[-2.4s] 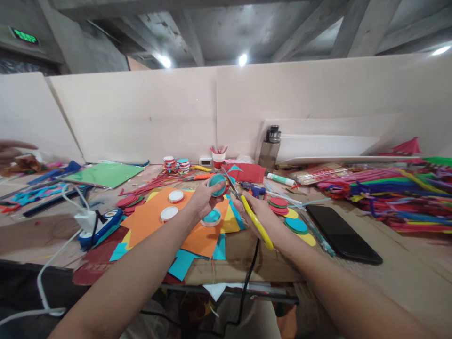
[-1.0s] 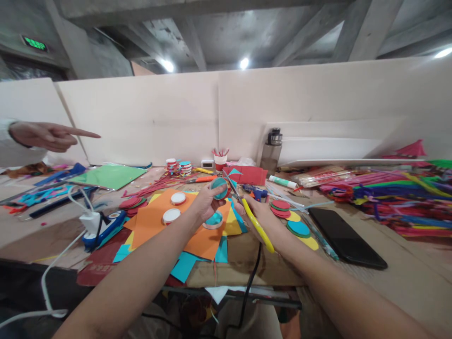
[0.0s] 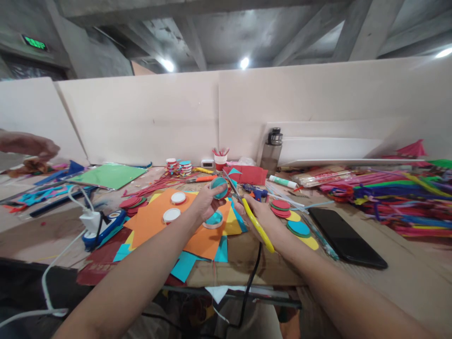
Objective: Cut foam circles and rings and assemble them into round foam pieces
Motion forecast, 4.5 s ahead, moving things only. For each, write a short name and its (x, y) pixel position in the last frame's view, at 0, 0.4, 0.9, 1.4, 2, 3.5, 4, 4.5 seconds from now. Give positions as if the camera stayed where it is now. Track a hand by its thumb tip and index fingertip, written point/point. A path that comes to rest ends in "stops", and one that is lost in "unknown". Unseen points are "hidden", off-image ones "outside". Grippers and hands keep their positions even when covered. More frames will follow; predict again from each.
teal foam circle with white ring: (220, 188) (220, 189) (220, 189) (223, 186) stops
stack of round foam pieces with teal top: (185, 168) (185, 168) (185, 168) (185, 168) hidden (181, 159) (156, 186) (153, 210)
left hand: (229, 186)/(224, 186) (229, 186)/(223, 186) (229, 186)/(224, 186) (215, 172)/(224, 183) (202, 164)/(198, 164) (187, 161)/(176, 157) (165, 191)/(151, 181) (169, 206)/(157, 190)

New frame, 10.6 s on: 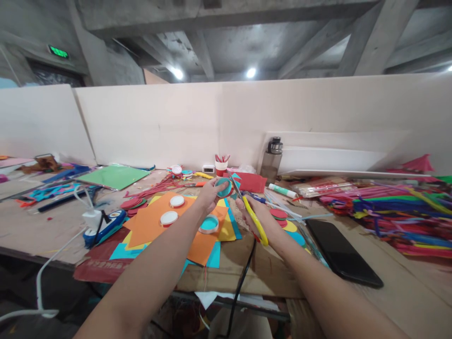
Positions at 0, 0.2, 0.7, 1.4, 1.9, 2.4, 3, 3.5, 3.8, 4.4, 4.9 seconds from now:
left hand: (231, 182)/(228, 182) (231, 181)/(229, 182) (230, 181)/(229, 182) (227, 180)/(228, 184) (227, 181)/(228, 183) (227, 180)/(228, 182) (226, 181)/(227, 184) (221, 181)/(221, 181) (222, 181)/(222, 181) (225, 184)/(226, 184) (225, 185)/(227, 184)

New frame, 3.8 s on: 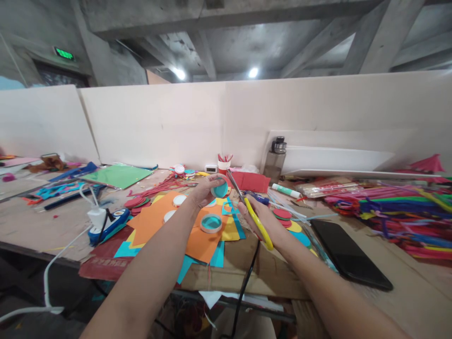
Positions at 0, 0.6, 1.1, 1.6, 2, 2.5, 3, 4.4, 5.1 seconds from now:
yellow-handled scissors: (250, 207) (250, 210) (249, 210) (252, 207) (249, 213) (253, 209) (242, 215) stops
teal foam circle with white ring: (221, 187) (222, 191) (222, 191) (220, 189) (213, 182) (209, 181) (208, 178) (203, 176) (226, 181)
teal foam offcut: (230, 208) (230, 208) (230, 208) (230, 208) (230, 208) (230, 208) (230, 208) (228, 192) hidden
left hand: (225, 180)/(225, 180) (229, 183)/(229, 183) (229, 184)/(230, 183) (224, 179)/(222, 181) (214, 174)/(217, 173) (213, 179)/(210, 175) (205, 173)/(207, 173) (198, 170)/(202, 170) (220, 173)/(226, 173)
right hand: (237, 207)/(241, 210) (237, 207)/(242, 212) (236, 206)/(244, 213) (241, 205)/(247, 210) (247, 215)/(254, 212) (252, 208)/(257, 205) (244, 205)/(243, 198) (229, 205)/(229, 208) (236, 188)/(237, 178)

